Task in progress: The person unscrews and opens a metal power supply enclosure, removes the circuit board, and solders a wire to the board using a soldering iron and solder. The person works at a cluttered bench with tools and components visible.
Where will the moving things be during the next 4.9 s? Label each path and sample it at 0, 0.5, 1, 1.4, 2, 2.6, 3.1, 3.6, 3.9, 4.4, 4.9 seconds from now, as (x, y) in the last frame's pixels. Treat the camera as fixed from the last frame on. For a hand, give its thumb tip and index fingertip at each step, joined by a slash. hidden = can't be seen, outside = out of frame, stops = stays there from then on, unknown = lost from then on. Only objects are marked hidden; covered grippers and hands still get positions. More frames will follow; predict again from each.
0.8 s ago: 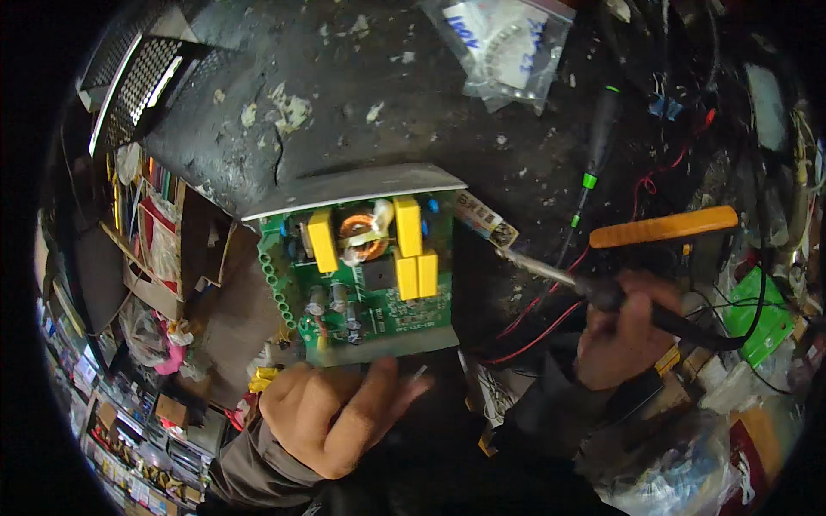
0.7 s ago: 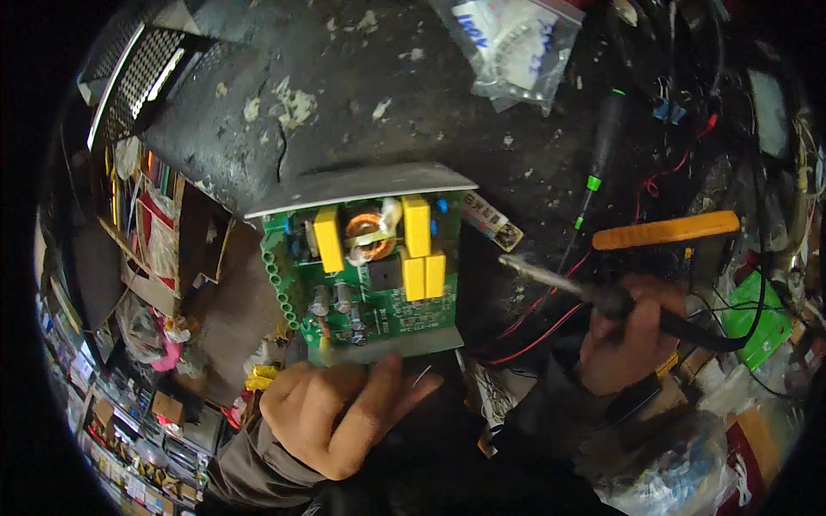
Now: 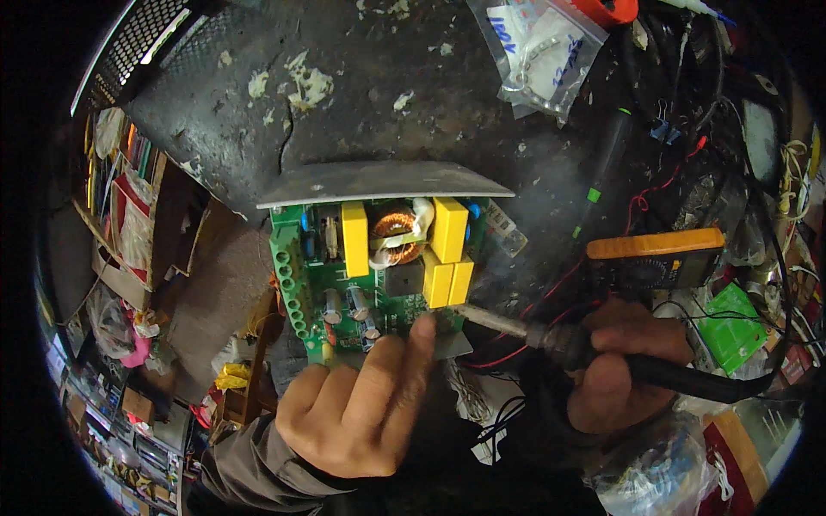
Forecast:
soldering iron with black handle: (581, 351) (572, 358) (570, 361) (572, 357) (571, 358) (569, 359) (561, 371) stops
left hand: (391, 361)/(423, 321) (389, 360)/(421, 324) (405, 367)/(430, 346) (409, 360)/(424, 341) (406, 363)/(420, 330) (403, 364)/(419, 339) (403, 362)/(420, 341) (404, 369)/(421, 345) (402, 373)/(420, 348) (398, 372)/(413, 350) (405, 367)/(409, 354)
right hand: (571, 377)/(606, 333) (536, 390)/(594, 347) (529, 387)/(588, 351) (531, 386)/(589, 343) (535, 383)/(588, 344) (543, 391)/(586, 346) (538, 403)/(572, 370) (538, 398)/(584, 374) (538, 396)/(585, 373) (533, 401)/(571, 385) (540, 392)/(569, 383)

